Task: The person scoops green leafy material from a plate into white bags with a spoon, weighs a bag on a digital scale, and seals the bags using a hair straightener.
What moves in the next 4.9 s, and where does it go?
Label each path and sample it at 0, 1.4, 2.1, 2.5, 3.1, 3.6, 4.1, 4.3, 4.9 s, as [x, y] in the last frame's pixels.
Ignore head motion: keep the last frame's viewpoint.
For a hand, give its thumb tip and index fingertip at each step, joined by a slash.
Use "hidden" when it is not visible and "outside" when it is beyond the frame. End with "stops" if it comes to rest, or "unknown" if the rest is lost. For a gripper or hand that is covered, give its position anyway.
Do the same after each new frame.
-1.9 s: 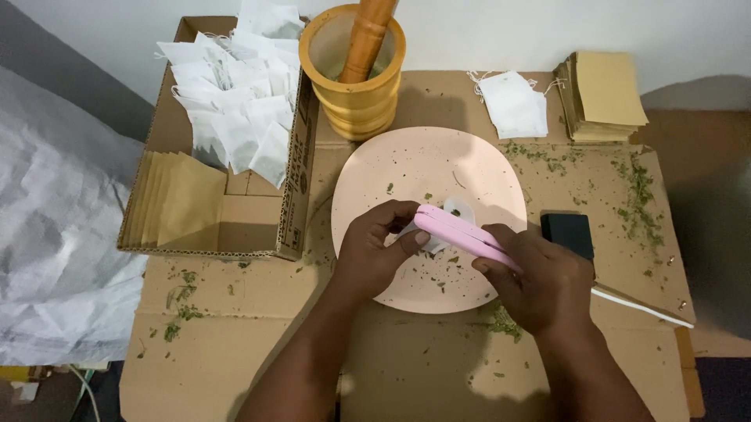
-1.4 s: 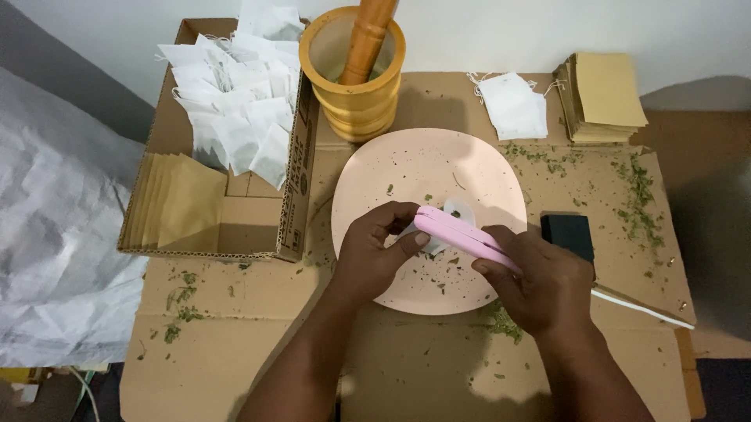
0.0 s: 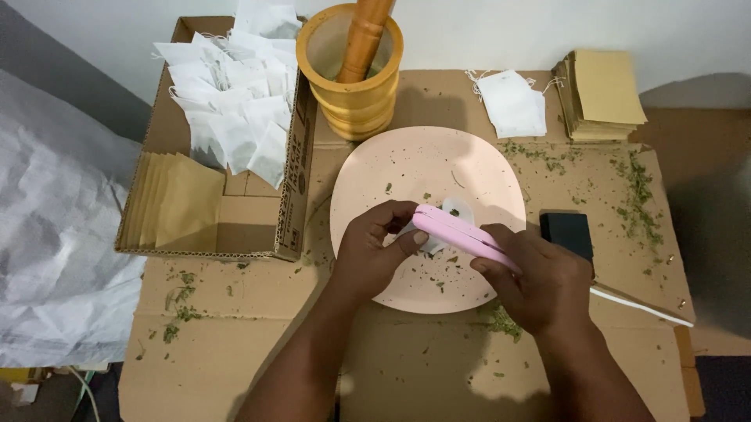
pink hair straightener: [480, 243] [479, 241] [478, 242] [479, 241] [516, 214] [606, 197] [606, 206] stops
white filled tea bag: [428, 240] [429, 240] [428, 241] [429, 240] [427, 234] [420, 230] [420, 225] [426, 228] [409, 236]
left hand: [433, 242]/[425, 206] [430, 244]/[424, 210] [430, 241]/[426, 209] [429, 242]/[426, 211] [417, 231]/[422, 219] [409, 221]/[407, 223] [407, 217]/[408, 210] [415, 216]/[418, 209] [394, 229]/[390, 221]
right hand: [478, 255]/[484, 228] [477, 252]/[483, 225] [477, 252]/[485, 226] [478, 254]/[485, 225] [516, 234]/[527, 205] [605, 208]/[618, 199] [508, 235]/[503, 225] [442, 240]/[446, 214] [561, 170]/[561, 153]

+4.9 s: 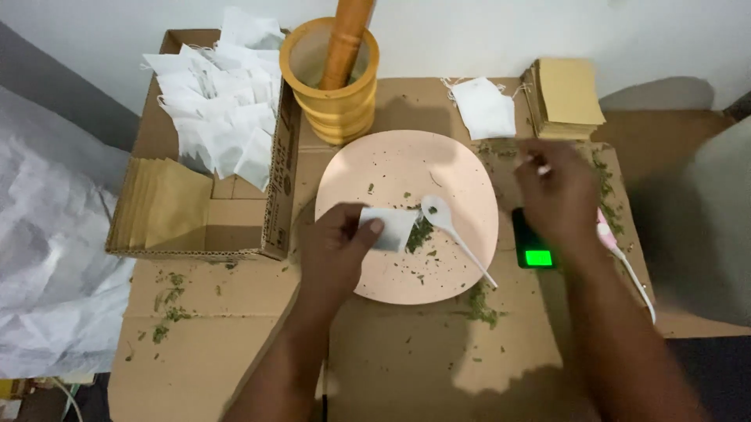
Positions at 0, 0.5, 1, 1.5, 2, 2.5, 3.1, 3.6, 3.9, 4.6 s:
white filled tea bag: [388, 229] [371, 297] [363, 294] stops
brown paper envelope: [570, 91] [570, 91] [572, 82] [556, 100] [396, 191] [390, 197] [399, 206] [389, 216] stops
left hand: [374, 222]/[370, 215] [357, 296]/[357, 290] [355, 295]/[340, 267] [360, 257]/[353, 235] [364, 190]/[349, 161] [374, 195]/[337, 150] [412, 226]/[405, 186] [401, 226]/[391, 204] [398, 225]/[392, 210] [390, 215]/[387, 206]
right hand: [526, 164]/[525, 149] [557, 138]/[559, 135] [546, 142]/[552, 132] [582, 125]/[578, 123] [439, 209]/[455, 180] [430, 217]/[449, 179] [419, 225]/[433, 196] [415, 226]/[421, 225] [411, 228]/[412, 232] [395, 230]/[407, 225]

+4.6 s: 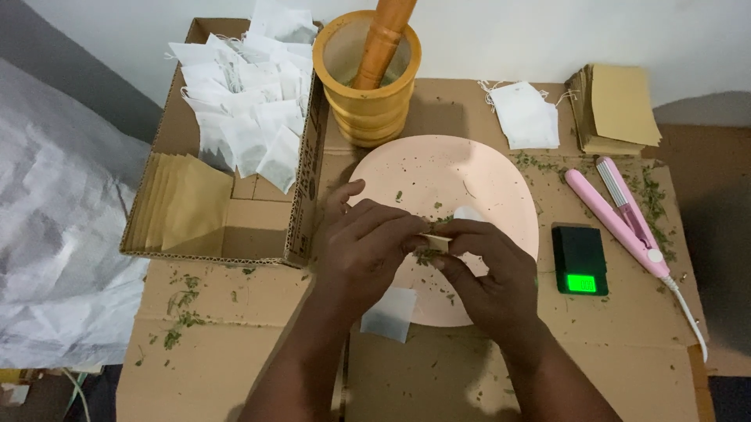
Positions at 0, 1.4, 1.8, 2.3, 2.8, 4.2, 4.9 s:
brown paper envelope: [433, 241] [441, 236] [443, 238] [438, 238] [444, 251] [438, 262] [438, 267]
left hand: [427, 235]/[425, 226] [411, 227]/[414, 217] [412, 226]/[416, 221] [400, 213]/[406, 212] [412, 258]/[445, 199] [405, 261]/[442, 212] [427, 286]/[451, 218]
right hand: [431, 251]/[445, 246] [453, 250]/[453, 241] [441, 255]/[436, 233] [448, 250]/[439, 235] [442, 244]/[463, 202] [448, 249]/[463, 257] [458, 245]/[452, 249]

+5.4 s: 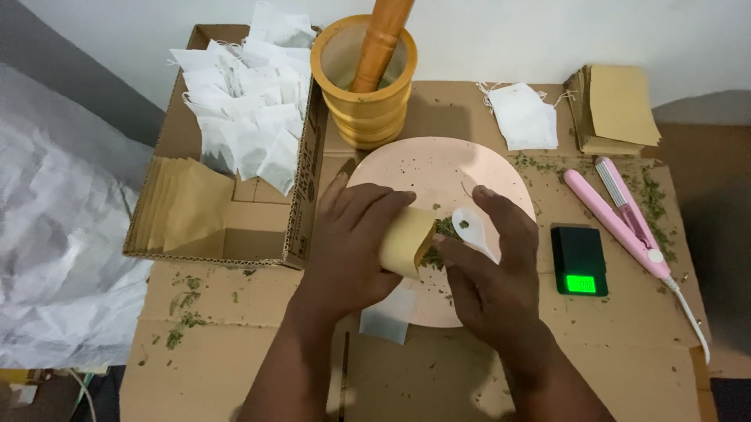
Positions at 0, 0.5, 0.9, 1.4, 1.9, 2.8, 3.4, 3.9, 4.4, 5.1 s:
white filled tea bag: [388, 316] [388, 316] [388, 316] [388, 316] [388, 316] [424, 276] [477, 232] [475, 230] [473, 230] [463, 236]
brown paper envelope: [405, 240] [409, 244] [415, 252] [411, 251] [394, 236] [383, 222] [410, 226] [417, 231] stops
left hand: [402, 255]/[410, 199] [405, 258]/[417, 201] [407, 260]/[426, 212] [409, 268]/[423, 213] [383, 249]/[396, 198] [386, 237]/[382, 185] [393, 244]/[407, 185] [400, 246]/[416, 189] [406, 247]/[417, 189] [411, 248]/[417, 190]
right hand: [459, 247]/[437, 242] [452, 249]/[428, 257] [437, 252]/[442, 274] [436, 249]/[434, 258] [465, 250]/[462, 243] [434, 268]/[430, 256] [499, 217]/[501, 213] [491, 219]/[496, 213] [490, 218]/[498, 211] [465, 233]/[477, 225]

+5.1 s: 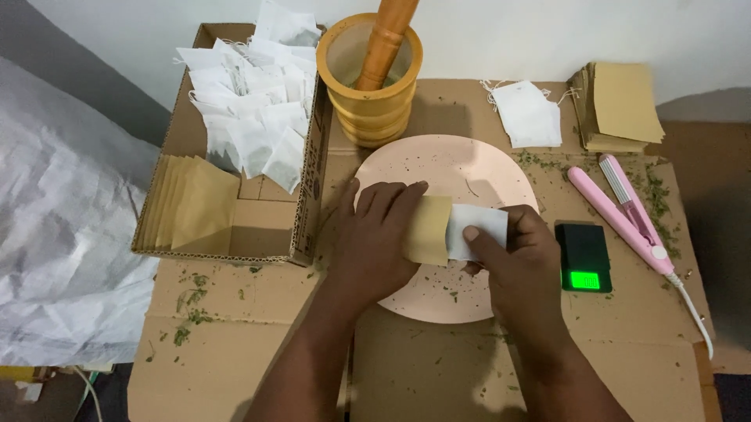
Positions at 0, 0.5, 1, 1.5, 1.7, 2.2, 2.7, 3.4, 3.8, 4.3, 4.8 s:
white filled tea bag: [472, 232] [468, 236] [467, 233] [463, 234] [461, 238] [452, 251] [455, 286] hidden hidden hidden hidden
brown paper envelope: [426, 229] [426, 230] [430, 234] [433, 237] [436, 240] [429, 242] [436, 265] [402, 236] [393, 231] stops
left hand: [416, 245]/[423, 187] [410, 247]/[421, 189] [417, 251]/[428, 192] [420, 254]/[432, 193] [417, 263]/[435, 198] [419, 268]/[436, 201] [415, 289]/[455, 224] [353, 195]/[374, 158] [374, 203]/[373, 159] [377, 201]/[375, 160] [370, 199]/[361, 155]
right hand: [471, 230]/[483, 223] [472, 237]/[485, 234] [460, 240]/[481, 236] [457, 241]/[478, 234] [457, 243]/[478, 240] [480, 242]/[462, 243] [451, 257]/[444, 267] [423, 242]/[426, 225] [419, 242]/[423, 208] [409, 251]/[435, 199] [411, 252]/[429, 205]

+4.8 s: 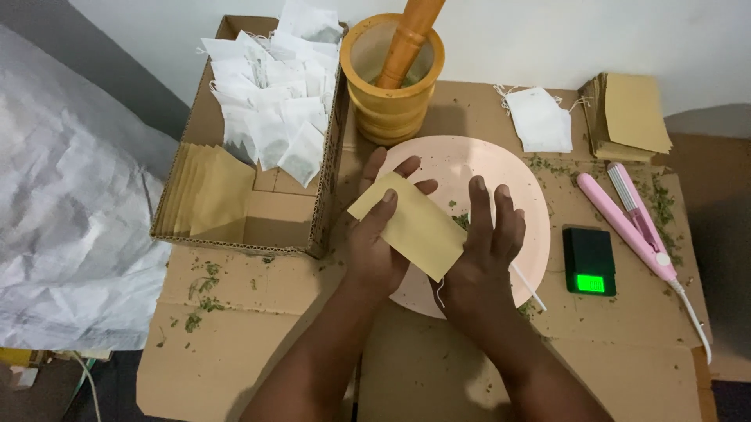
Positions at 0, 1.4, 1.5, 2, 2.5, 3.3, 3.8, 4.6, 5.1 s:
brown paper envelope: [411, 225] [391, 214] [391, 215] [408, 226] [409, 230] [403, 227] [405, 229] [402, 225] [392, 216]
left hand: [392, 195]/[383, 152] [323, 182]/[365, 153] [324, 183]/[364, 153] [367, 186]/[390, 161] [368, 184]/[399, 160] [359, 184]/[388, 155] [360, 184]/[391, 157] [356, 183]/[387, 157] [340, 181]/[370, 159]
right hand: [425, 250]/[448, 204] [425, 260]/[419, 238] [423, 261]/[418, 242] [420, 263]/[421, 246] [414, 269]/[412, 240] [411, 273]/[411, 244] [414, 266]/[412, 241] [420, 265]/[420, 257] [439, 269]/[435, 259]

